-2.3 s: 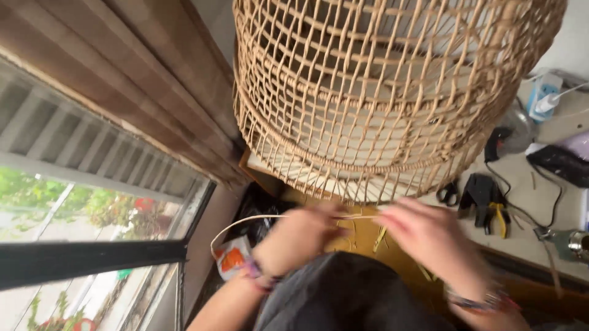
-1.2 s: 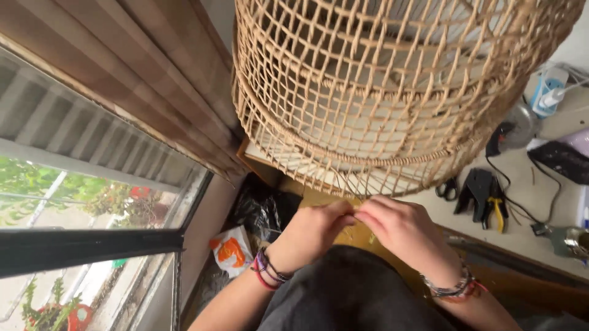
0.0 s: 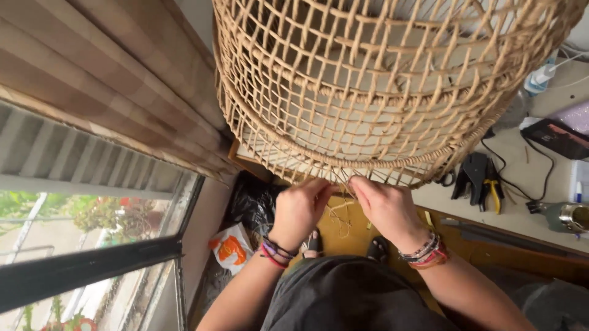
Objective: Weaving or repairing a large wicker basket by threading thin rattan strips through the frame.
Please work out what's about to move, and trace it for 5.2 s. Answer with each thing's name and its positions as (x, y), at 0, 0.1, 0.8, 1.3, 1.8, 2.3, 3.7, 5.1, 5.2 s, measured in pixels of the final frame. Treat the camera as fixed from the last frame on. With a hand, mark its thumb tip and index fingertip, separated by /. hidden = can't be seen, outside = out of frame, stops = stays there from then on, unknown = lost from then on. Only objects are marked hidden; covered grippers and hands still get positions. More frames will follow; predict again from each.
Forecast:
large woven wicker basket: (377, 81) (383, 84) (391, 86) (400, 84) (404, 84) (408, 85) (393, 83) (391, 92) (391, 92)
long thin rattan strip: (341, 187) (357, 189) (368, 185) (416, 208) (401, 185) (421, 182) (430, 190) (343, 227) (347, 226)
left hand: (335, 190)/(329, 193) (337, 192)/(330, 193) (369, 193)/(360, 199) (418, 210)/(412, 210) (401, 187)/(394, 194) (420, 190)/(415, 199) (405, 199)/(405, 197) (329, 232)/(328, 241) (315, 229)/(312, 233)
right hand: (361, 194)/(354, 187) (376, 204)/(371, 198) (381, 194)/(367, 177) (429, 213)/(419, 205) (413, 188)/(402, 185) (445, 186)/(429, 167) (456, 209)/(461, 219) (410, 189)/(404, 210) (443, 200)/(437, 232)

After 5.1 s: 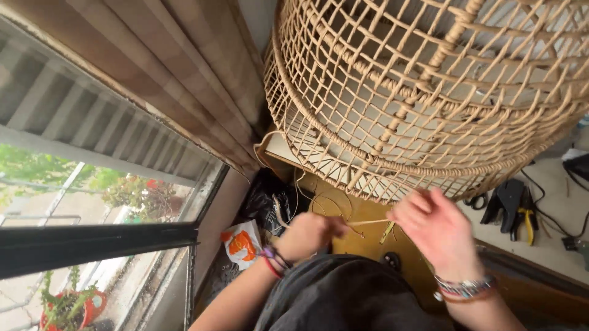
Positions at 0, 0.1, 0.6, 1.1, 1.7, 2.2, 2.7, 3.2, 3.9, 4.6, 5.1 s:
large woven wicker basket: (423, 92) (423, 92) (423, 92) (423, 92) (438, 74) (446, 67) (437, 73) (421, 85) stops
long thin rattan strip: (364, 222) (368, 222) (403, 218) (438, 211) (445, 235) (417, 242) (439, 240) (398, 255) (414, 233) (414, 242) (388, 244)
left hand: (349, 227)/(346, 237) (335, 223)/(331, 227) (406, 242)/(403, 246) (390, 230)/(378, 233) (361, 174)/(369, 187) (394, 204)/(395, 214) (387, 187)/(394, 204) (424, 258)/(429, 262) (424, 273)/(425, 276) (400, 233)/(408, 234) (403, 240)/(391, 247)
right hand: (438, 190)/(430, 211) (472, 205)/(462, 237) (419, 216)/(409, 211) (446, 220)/(438, 216) (476, 256)/(462, 261) (451, 219)/(436, 215) (498, 248)/(484, 249) (385, 207)/(375, 203) (430, 219)/(411, 211) (432, 220)/(424, 231) (383, 208)/(383, 198)

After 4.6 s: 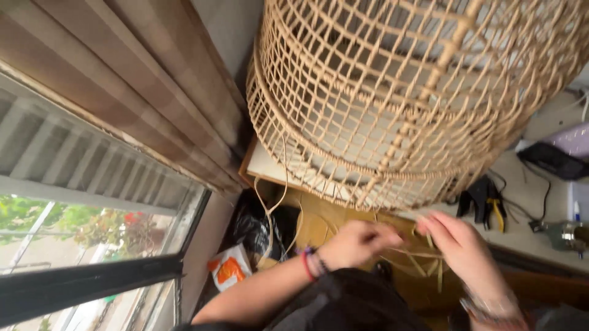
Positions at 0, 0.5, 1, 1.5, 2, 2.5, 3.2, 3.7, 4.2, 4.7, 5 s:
large woven wicker basket: (403, 97) (403, 97) (403, 97) (403, 97) (396, 107) (394, 106) (399, 108) (399, 107) (402, 108) (398, 108) (395, 103)
long thin rattan strip: (412, 246) (388, 251) (371, 218) (406, 199) (420, 198) (463, 207) (368, 206) (384, 201) (432, 202) (437, 216) (384, 206)
left hand: (399, 239)/(405, 239) (401, 246)/(390, 254) (358, 234)/(366, 235) (344, 226)/(345, 220) (342, 219)/(349, 217) (347, 219)/(351, 216) (346, 220)/(351, 217) (346, 220)/(351, 217) (347, 220)/(352, 217) (346, 221)/(352, 216) (343, 222)/(346, 225)
right hand: (426, 222)/(420, 235) (380, 216)/(377, 207) (386, 213)/(385, 206) (431, 216)/(425, 207) (449, 217)/(438, 206) (498, 213)/(490, 219) (387, 214)/(385, 203) (398, 206)/(396, 200) (444, 211)/(438, 200) (456, 219)/(453, 220) (392, 208)/(392, 201)

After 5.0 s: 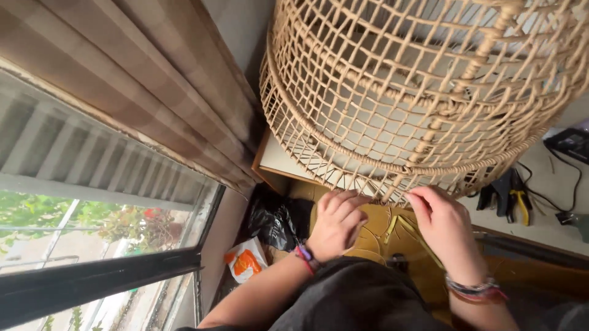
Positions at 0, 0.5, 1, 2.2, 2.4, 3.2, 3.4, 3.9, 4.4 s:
large woven wicker basket: (417, 94) (404, 98) (399, 103) (414, 112) (414, 112) (417, 104) (426, 102) stops
long thin rattan strip: (405, 200) (401, 220) (405, 219) (403, 224) (405, 223) (400, 204) (409, 216) (407, 245) (401, 238)
left hand: (363, 218)/(366, 221) (295, 163)/(303, 171) (301, 160)/(309, 169) (413, 240)/(405, 247) (419, 247)/(412, 249) (382, 198)/(383, 200) (413, 224)/(400, 224) (375, 193)/(401, 197) (396, 275)/(401, 292)
right hand: (413, 203)/(413, 195) (414, 194)/(429, 218) (426, 194)/(436, 212) (413, 230)/(408, 222) (412, 238)/(410, 230) (406, 200)/(412, 200) (406, 219)/(413, 205) (400, 262)/(415, 278) (405, 225)/(390, 224)

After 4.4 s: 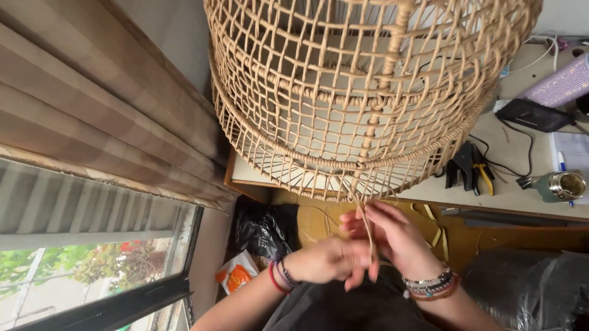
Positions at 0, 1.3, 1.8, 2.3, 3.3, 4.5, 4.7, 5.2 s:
large woven wicker basket: (364, 90) (380, 82) (373, 92) (373, 92) (373, 92) (373, 92) (373, 92) (363, 100)
long thin rattan strip: (366, 225) (369, 240) (362, 231) (372, 249) (354, 249) (361, 228) (357, 234) (358, 183)
left hand: (365, 262)/(372, 278) (347, 192)/(365, 203) (344, 217)/(346, 219) (347, 226)/(358, 220) (335, 221)/(357, 218) (340, 228)/(345, 249) (333, 222)/(346, 240) (346, 182)/(353, 178)
right hand: (369, 212)/(355, 213) (370, 266)/(378, 278) (390, 244)/(391, 266) (403, 255)/(413, 275) (378, 282)/(382, 292) (380, 229)/(383, 239) (375, 203)/(383, 194) (369, 179)/(366, 179)

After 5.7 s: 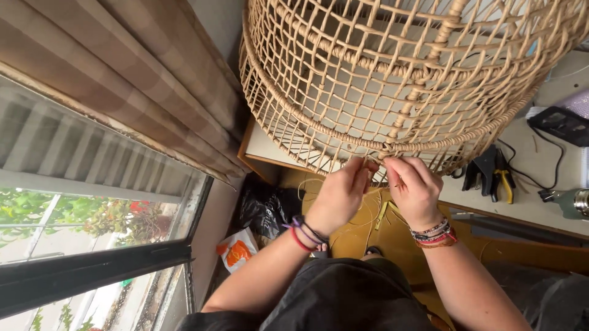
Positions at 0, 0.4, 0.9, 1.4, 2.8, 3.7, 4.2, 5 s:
large woven wicker basket: (400, 78) (402, 77) (398, 85) (383, 80) (365, 78) (363, 83) (364, 79) (360, 70)
long thin rattan strip: (377, 165) (375, 172) (381, 173) (362, 182) (334, 175) (336, 184) (343, 211) (338, 171)
left hand: (364, 174)/(375, 173) (359, 182)/(369, 189) (373, 172)/(379, 171) (332, 156)/(342, 164) (318, 155)/(313, 165) (318, 166)/(311, 158) (332, 207)/(333, 196) (330, 174)/(319, 175)
right hand: (387, 160)/(385, 160) (388, 158)/(387, 160) (390, 158)/(387, 159) (386, 185)/(386, 183) (351, 190)/(349, 178) (349, 192)/(351, 186) (355, 190)/(343, 193) (353, 185)/(347, 179)

